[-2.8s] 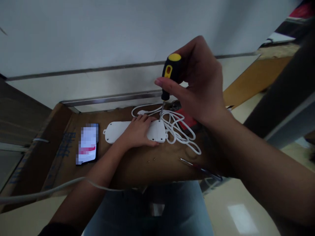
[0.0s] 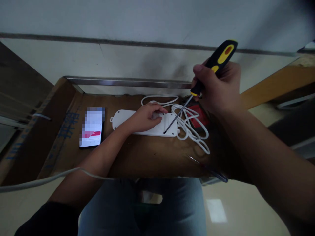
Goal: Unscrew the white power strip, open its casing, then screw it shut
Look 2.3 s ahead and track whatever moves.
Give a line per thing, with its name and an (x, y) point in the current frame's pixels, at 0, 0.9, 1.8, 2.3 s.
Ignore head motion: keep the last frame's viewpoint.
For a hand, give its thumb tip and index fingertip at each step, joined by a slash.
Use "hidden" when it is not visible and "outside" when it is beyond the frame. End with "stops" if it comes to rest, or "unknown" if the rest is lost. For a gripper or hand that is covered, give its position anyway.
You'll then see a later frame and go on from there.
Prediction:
black and yellow screwdriver: (206, 77) hidden (204, 93) (198, 93)
left hand: (161, 118)/(167, 115) (174, 133)/(168, 130) (177, 134)/(173, 126) (176, 132)/(171, 128)

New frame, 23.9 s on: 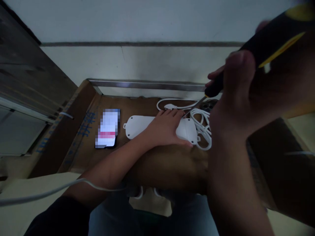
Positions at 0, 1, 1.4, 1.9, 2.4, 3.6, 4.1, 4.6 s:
black and yellow screwdriver: (234, 71) (224, 74) (227, 69) hidden hidden (186, 98) (215, 87) (215, 85)
small dark screw: hidden hidden hidden (141, 147) (141, 147) (144, 140) (155, 117) (154, 118)
left hand: (193, 148)/(186, 119) (166, 145)/(171, 119) (160, 144)/(167, 116) (142, 139)/(148, 113) (141, 141)/(146, 116) (141, 103)/(144, 104) (146, 114)/(149, 112) (149, 123)/(156, 117)
right hand: (242, 56)/(263, 16) (248, 51)/(240, 31) (220, 59)/(236, 39) unknown

